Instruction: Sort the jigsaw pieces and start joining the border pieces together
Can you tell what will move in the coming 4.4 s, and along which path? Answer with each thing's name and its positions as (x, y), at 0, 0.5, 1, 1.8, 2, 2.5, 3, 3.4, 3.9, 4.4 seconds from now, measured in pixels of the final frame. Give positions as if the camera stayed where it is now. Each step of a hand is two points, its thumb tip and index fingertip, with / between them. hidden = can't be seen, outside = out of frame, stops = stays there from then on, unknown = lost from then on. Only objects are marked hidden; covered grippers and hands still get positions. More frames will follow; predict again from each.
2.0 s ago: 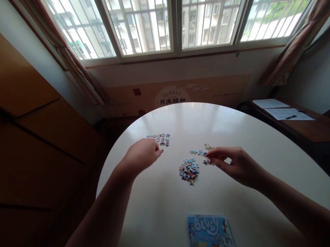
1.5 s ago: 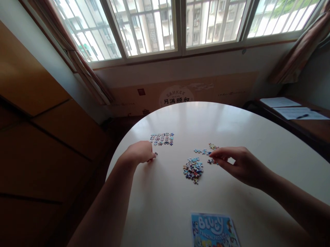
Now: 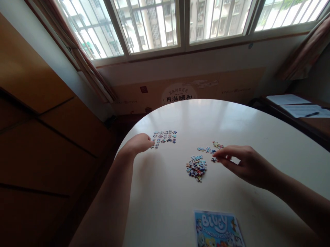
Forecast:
small blue and white jigsaw piece: hidden hidden hidden hidden hidden hidden (199, 154) (206, 159) (161, 150) (164, 152)
left hand: (153, 145)/(148, 148) (157, 146)/(150, 149) (157, 146)/(151, 149) (183, 150)/(173, 158) (187, 167)/(178, 171) (192, 176)/(180, 176) (201, 155)/(196, 160) (208, 160)/(204, 167) (161, 153)/(156, 154) (163, 153)/(156, 154)
right hand: (220, 159)/(214, 160) (220, 160)/(213, 160) (219, 160)/(213, 160) (208, 162)/(204, 161) (207, 163)/(204, 161) (209, 160)/(208, 160) (214, 157)/(211, 155) (212, 160)/(207, 157) (217, 159)/(207, 150) (217, 160)/(208, 158)

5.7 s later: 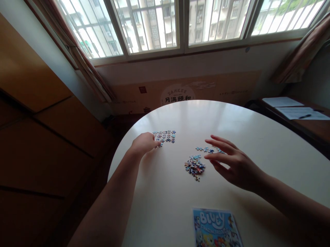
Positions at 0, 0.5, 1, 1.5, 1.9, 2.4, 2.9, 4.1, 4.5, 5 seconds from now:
small blue-green jigsaw piece: hidden hidden hidden hidden hidden hidden hidden (169, 148) (168, 155) (168, 153)
left hand: (160, 144)/(154, 146) (160, 144)/(156, 148) (158, 144)/(160, 145) (158, 146)/(160, 145) (158, 145)/(160, 145) (191, 152)/(192, 150) (197, 159)/(198, 157) (169, 149)/(168, 149) (163, 150)/(161, 151) (166, 154)/(171, 153)

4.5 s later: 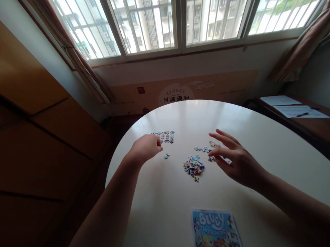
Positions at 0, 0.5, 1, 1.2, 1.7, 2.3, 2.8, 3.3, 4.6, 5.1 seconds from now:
small blue-green jigsaw piece: (167, 156) (167, 154) (165, 150) (166, 149) (165, 148) stops
left hand: (161, 151)/(159, 152) (165, 156)/(169, 154) (161, 145)/(162, 143) (164, 152)/(167, 147) (163, 149)/(167, 147) (178, 155)/(182, 153) (200, 188)/(193, 189) (153, 148)/(159, 144) (163, 144)/(169, 141) (202, 158)/(201, 161)
right hand: (216, 156)/(210, 158) (217, 158)/(210, 161) (216, 158)/(209, 160) (215, 158)/(209, 161) (215, 159)/(209, 161) (205, 161)/(198, 159) (209, 161)/(206, 161) (212, 165)/(213, 167) (210, 160)/(210, 162) (208, 159)/(207, 159)

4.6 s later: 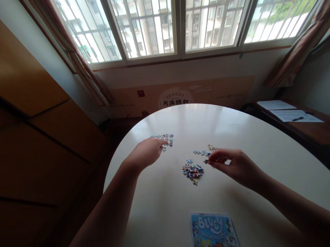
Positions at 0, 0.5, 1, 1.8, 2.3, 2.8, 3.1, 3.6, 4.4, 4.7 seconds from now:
small multicolored jigsaw piece: (206, 162) (203, 161) (172, 156) (171, 151) (172, 150) (171, 150) (171, 149) (171, 149) hidden hidden
left hand: (162, 147)/(168, 144) (200, 161)/(200, 164) (172, 152)/(168, 157) (171, 151)/(174, 151) (170, 150)/(173, 148) (169, 150)/(171, 150) (168, 149)/(170, 149) (170, 149)/(171, 149) (190, 168)/(194, 167) (189, 167)/(193, 165)
right hand: (209, 163)/(209, 164) (207, 162)/(206, 162) (213, 162)/(206, 160) (214, 162)/(207, 162) (214, 163)/(207, 162) (214, 163)/(207, 162) (214, 163)/(207, 162) (210, 165)/(204, 166) (203, 171)/(198, 167) (205, 169)/(207, 170)

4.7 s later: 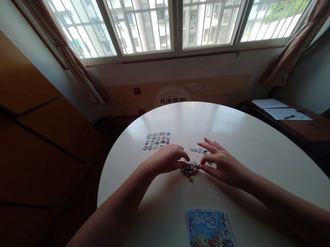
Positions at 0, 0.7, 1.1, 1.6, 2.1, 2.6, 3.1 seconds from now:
left hand: (185, 165)/(190, 163) (186, 166)/(191, 165) (187, 166)/(192, 166) (188, 165)/(191, 165) (179, 153)/(182, 155) (184, 156)/(192, 156) (186, 162)/(191, 164)
right hand: (202, 167)/(203, 168) (208, 158)/(204, 157) (197, 169)/(194, 166) (195, 167)/(193, 165) (207, 157)/(207, 157) (198, 163)/(194, 162) (200, 161)/(197, 162)

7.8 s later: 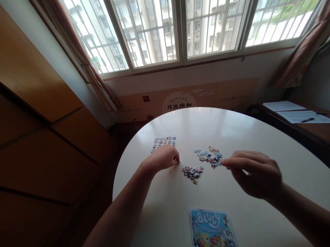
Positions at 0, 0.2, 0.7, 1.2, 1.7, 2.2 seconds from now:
left hand: (175, 163)/(179, 164) (172, 162)/(176, 162) (172, 165)/(177, 165) (171, 162)/(173, 161) stops
right hand: (230, 163)/(223, 167) (231, 156)/(224, 159) (229, 160)/(221, 162) (226, 161)/(218, 164) stops

